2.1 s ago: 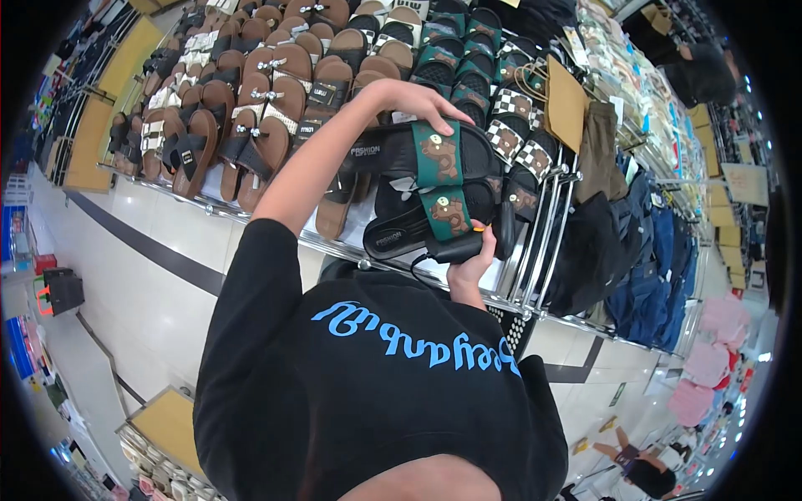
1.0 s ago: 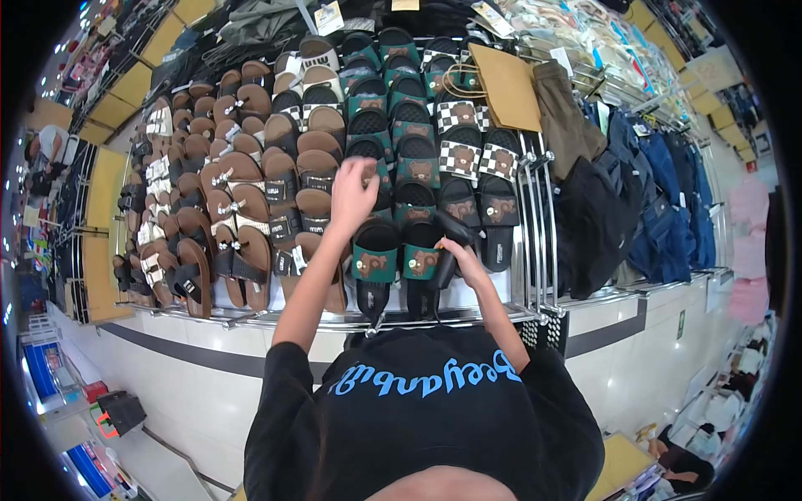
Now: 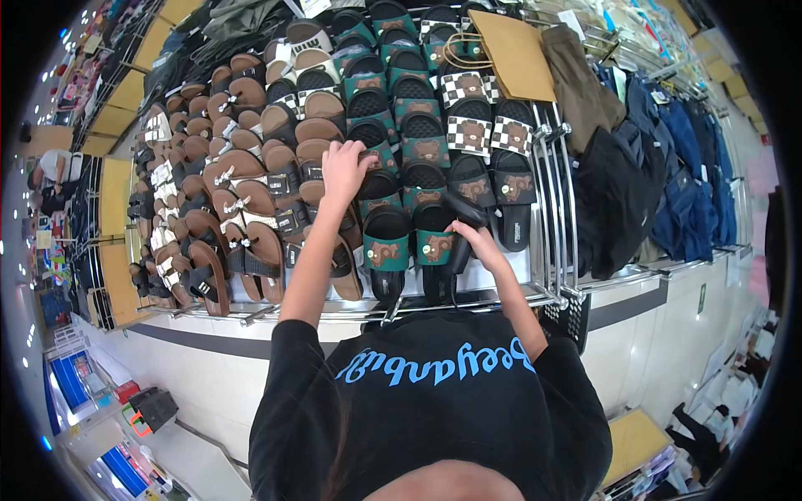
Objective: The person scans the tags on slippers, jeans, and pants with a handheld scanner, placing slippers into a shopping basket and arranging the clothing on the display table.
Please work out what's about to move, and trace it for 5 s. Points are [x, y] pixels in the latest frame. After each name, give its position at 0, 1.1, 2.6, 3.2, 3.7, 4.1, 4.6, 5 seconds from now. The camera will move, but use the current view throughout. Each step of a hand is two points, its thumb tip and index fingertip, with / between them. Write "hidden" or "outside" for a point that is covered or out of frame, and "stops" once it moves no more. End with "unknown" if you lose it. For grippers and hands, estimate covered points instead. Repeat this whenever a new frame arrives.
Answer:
black handheld barcode scanner: [465, 219] [465, 222] [479, 188] [457, 205] [462, 218] [449, 218] [470, 222] [478, 225]
pair of green plaid bear slippers: [402, 154] [410, 129] [386, 217] [398, 228] [408, 235] [405, 241] [407, 243] [412, 242]
left hand: [374, 159]/[362, 153] [395, 107]/[388, 106] [347, 215]/[316, 175] [371, 228]/[361, 202] [427, 215]/[425, 207] [413, 222]/[415, 217] [388, 200]/[400, 203] [410, 247]/[391, 207]
right hand: [456, 223]/[449, 233] [451, 234]/[449, 223] [484, 180]/[450, 185] [449, 213]/[436, 211] [455, 234]/[446, 232] [447, 238]/[438, 236] [463, 236]/[453, 237] [470, 234]/[462, 238]

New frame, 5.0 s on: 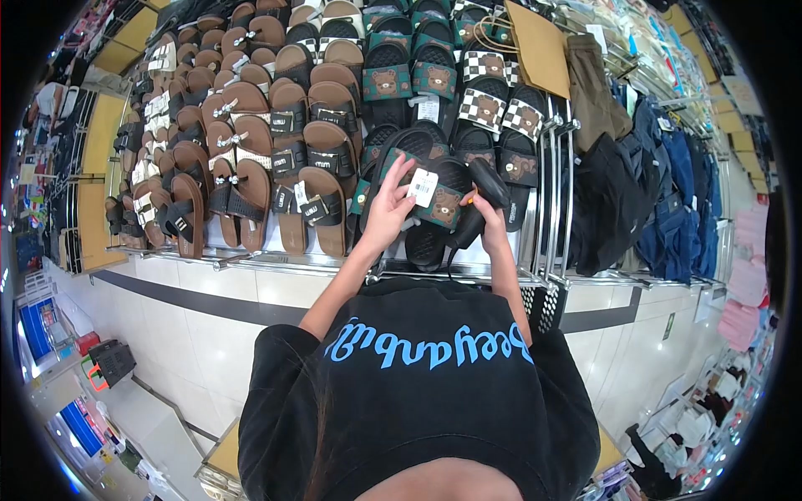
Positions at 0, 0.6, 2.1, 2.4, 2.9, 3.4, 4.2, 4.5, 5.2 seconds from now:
black handheld barcode scanner: [485, 190] [500, 202] [475, 258] [475, 323] [432, 250] [459, 299] [509, 377] [523, 384] [514, 395]
pair of green plaid bear slippers: [417, 194] [425, 196] [428, 197] [421, 202] [413, 196] [404, 198] [418, 185] [401, 183] [545, 328]
left hand: [414, 199]/[402, 156] [427, 198]/[421, 161] [429, 201]/[427, 173] [425, 205]/[423, 177] [419, 203]/[416, 174] [400, 221]/[400, 211] [428, 181]/[429, 158] [386, 187]/[398, 172] [553, 323]/[557, 317]
right hand: [477, 197]/[467, 201] [481, 207]/[479, 209] [457, 271]/[455, 273] [448, 338]/[449, 318] [410, 257]/[414, 258] [434, 305]/[443, 304] [493, 378]/[503, 377] [508, 388]/[519, 386] [501, 407]/[513, 401]

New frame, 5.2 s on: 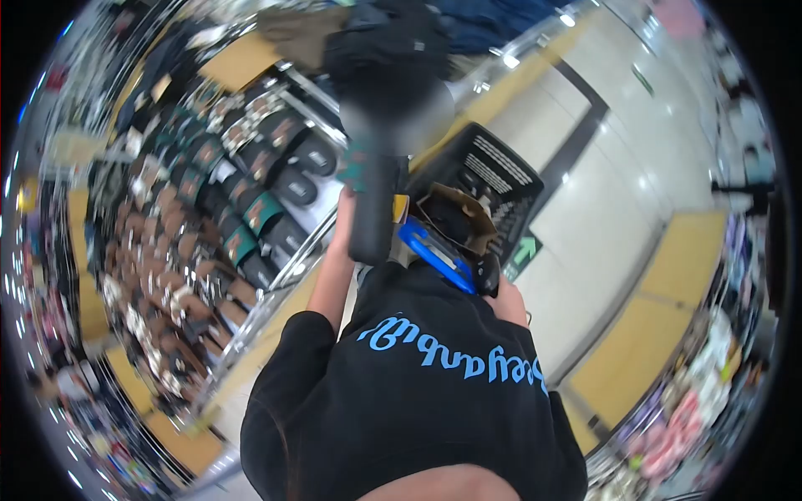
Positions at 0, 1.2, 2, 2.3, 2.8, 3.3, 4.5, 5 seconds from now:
black handheld barcode scanner: [487, 274] [546, 200] [481, 209] [503, 189] [561, 128] [601, 97] [629, 57] [631, 50]
pair of green plaid bear slippers: [371, 194] [541, 166] [519, 132] hidden hidden hidden hidden hidden
black shopping basket with blue handle: [474, 203] [474, 203] [498, 174] [503, 154] [539, 107] [569, 79] [608, 39] [611, 29]
left hand: [370, 184]/[377, 176] [535, 172]/[542, 154] [460, 201]/[446, 206] [480, 174]/[467, 180] [534, 109]/[522, 115] [580, 83]/[570, 88] [615, 48]/[608, 52] [620, 41]/[613, 45]
right hand: [485, 296]/[496, 280] [535, 201]/[531, 207] [486, 227]/[491, 209] [498, 202]/[507, 184] [550, 132]/[554, 136] [592, 100]/[594, 103] [626, 60]/[627, 62] [629, 53]/[629, 56]

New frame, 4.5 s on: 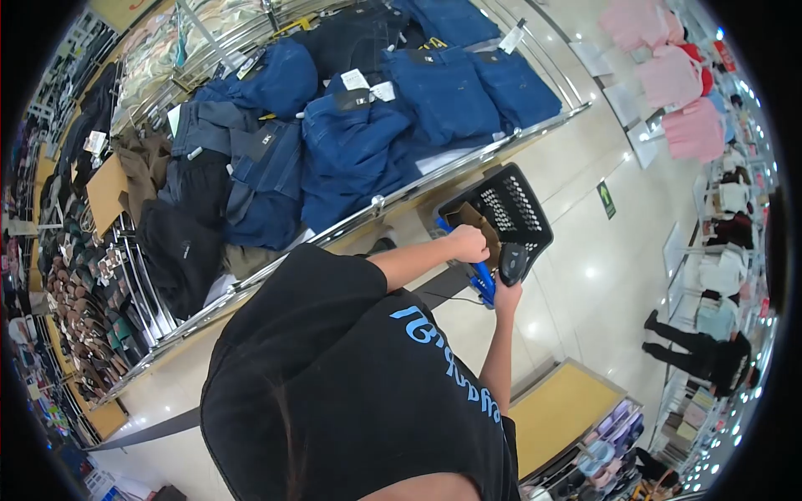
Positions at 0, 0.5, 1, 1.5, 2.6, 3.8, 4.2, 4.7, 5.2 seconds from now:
black handheld barcode scanner: [511, 264] [540, 239] [544, 233] [537, 185] [412, 105] [437, 94] [436, 55] [428, 94] [425, 99]
black shopping basket with blue handle: [496, 223] [525, 192] [541, 179] [529, 126] stops
blue jeans with black DK label: [351, 144] [351, 144] [351, 144] [356, 134] [302, 165] [396, 112] [389, 91] [390, 129] [387, 133]
left hand: [486, 252]/[473, 253] [520, 229]/[505, 231] [510, 121]/[512, 121] [401, 135]/[388, 112] [215, 188]/[227, 171] [396, 113]/[404, 91] [403, 97]/[421, 71] [361, 127]/[334, 108] [347, 127]/[336, 126]
right hand: [498, 271]/[503, 270] [529, 246]/[531, 247] [535, 240]/[538, 241] [538, 195]/[541, 197] [409, 110]/[414, 114] [431, 101]/[424, 101] [440, 61]/[425, 61] [427, 104]/[426, 106] [429, 112]/[427, 109]

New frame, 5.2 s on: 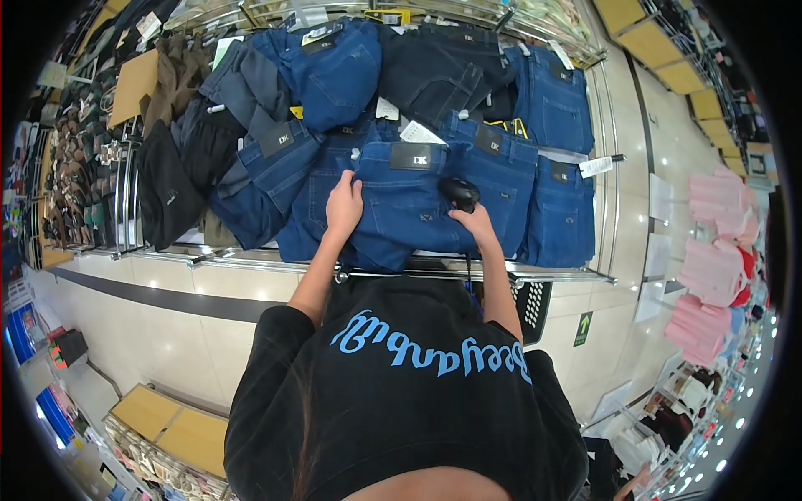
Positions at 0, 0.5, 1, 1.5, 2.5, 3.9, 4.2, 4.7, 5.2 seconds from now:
black handheld barcode scanner: [459, 194] [543, 191] [410, 221] [465, 224] [500, 208] [463, 224] [460, 236] [510, 249] [591, 176]
blue jeans with black DK label: [401, 203] [410, 170] [403, 176] [369, 151] [382, 171] [405, 159] [420, 164] [420, 173] [473, 202]
left hand: [361, 182]/[353, 172] [243, 137]/[245, 128] [391, 174]/[413, 182] [287, 131]/[331, 113] [305, 178]/[332, 182] [430, 190]/[456, 194] [388, 178]/[398, 175] [329, 166]/[338, 157] [319, 200]/[337, 196]
right hand: [450, 213]/[454, 204] [513, 206]/[526, 187] [405, 254]/[403, 229] [426, 251]/[446, 222] [491, 204]/[491, 203] [449, 258]/[463, 224] [462, 269]/[463, 235] [508, 278]/[501, 250] [584, 204]/[576, 172]

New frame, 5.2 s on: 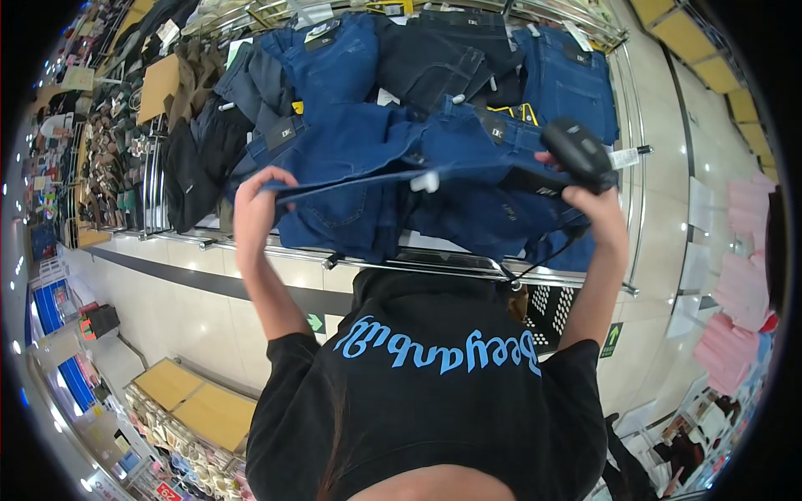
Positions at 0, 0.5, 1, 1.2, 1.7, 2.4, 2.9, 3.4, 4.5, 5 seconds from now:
black handheld barcode scanner: [578, 157] [558, 60] [541, 117] [538, 114] [530, 107] [550, 103] [538, 116] [566, 176] [577, 218] [575, 209]
blue jeans with black DK label: [420, 188] [433, 148] [443, 152] [444, 152] [441, 163] [434, 161] [438, 170] [424, 179] [436, 231] [426, 211]
left hand: [278, 189]/[293, 185] [307, 63]/[295, 52] [357, 152]/[343, 143] [357, 150]/[347, 144] [367, 179]/[364, 170] [339, 119]/[341, 106] [363, 174]/[372, 159] [319, 182]/[328, 154] [354, 234]/[362, 233] [311, 199]/[321, 198]
right hand: [567, 191]/[561, 153] [546, 72]/[547, 72] [529, 120]/[528, 123] [524, 121]/[526, 124] [521, 112]/[522, 114] [542, 96]/[539, 97] [533, 111]/[522, 111] [572, 180]/[560, 160] [586, 218]/[574, 196] [586, 208]/[573, 191]

